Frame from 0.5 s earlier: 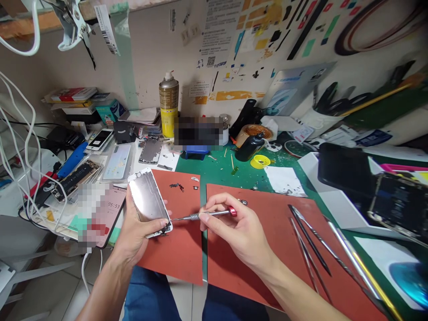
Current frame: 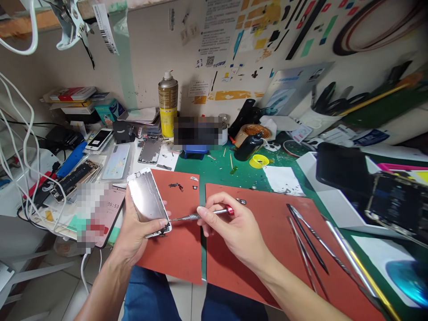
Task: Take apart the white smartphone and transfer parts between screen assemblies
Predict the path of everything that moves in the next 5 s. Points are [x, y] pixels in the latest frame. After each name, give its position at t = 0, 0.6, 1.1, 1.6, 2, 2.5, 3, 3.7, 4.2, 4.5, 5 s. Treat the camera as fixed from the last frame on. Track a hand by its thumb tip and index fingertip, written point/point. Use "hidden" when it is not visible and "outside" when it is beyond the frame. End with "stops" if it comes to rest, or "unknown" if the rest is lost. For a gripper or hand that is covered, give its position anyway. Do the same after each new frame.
white phone screen assembly: [148, 202] [148, 203] [152, 207] [189, 239] [192, 241] [173, 213] [152, 202] stops
silver precision screwdriver with red cap: [203, 215] [202, 216] [203, 216] [236, 197] [209, 230] [203, 228] [210, 213] [208, 218] [208, 217] [210, 218] [209, 220]
left hand: [170, 220]/[133, 184] [171, 221]/[130, 185] [169, 224]/[133, 186] [184, 253]/[177, 228] [176, 229]/[175, 212] [173, 218]/[161, 194] [163, 211]/[146, 184] [174, 221]/[138, 181] stops
right hand: [198, 209]/[207, 213] [197, 208]/[205, 212] [197, 208]/[207, 210] [235, 194]/[236, 177] [211, 217]/[203, 201] [212, 216]/[203, 198] [214, 209]/[219, 194] [203, 215]/[209, 208] [202, 215]/[209, 208] [202, 221]/[210, 211] [200, 216]/[211, 214]

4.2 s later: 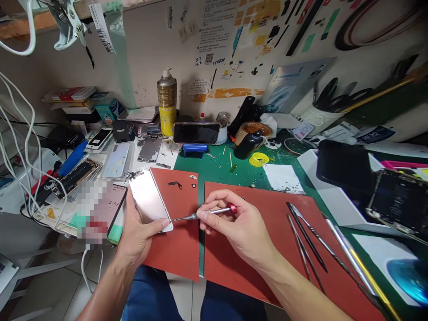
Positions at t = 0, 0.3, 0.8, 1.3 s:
right hand: [198, 212]/[206, 205] [198, 218]/[207, 208] [196, 213]/[208, 212] [195, 211]/[208, 215]

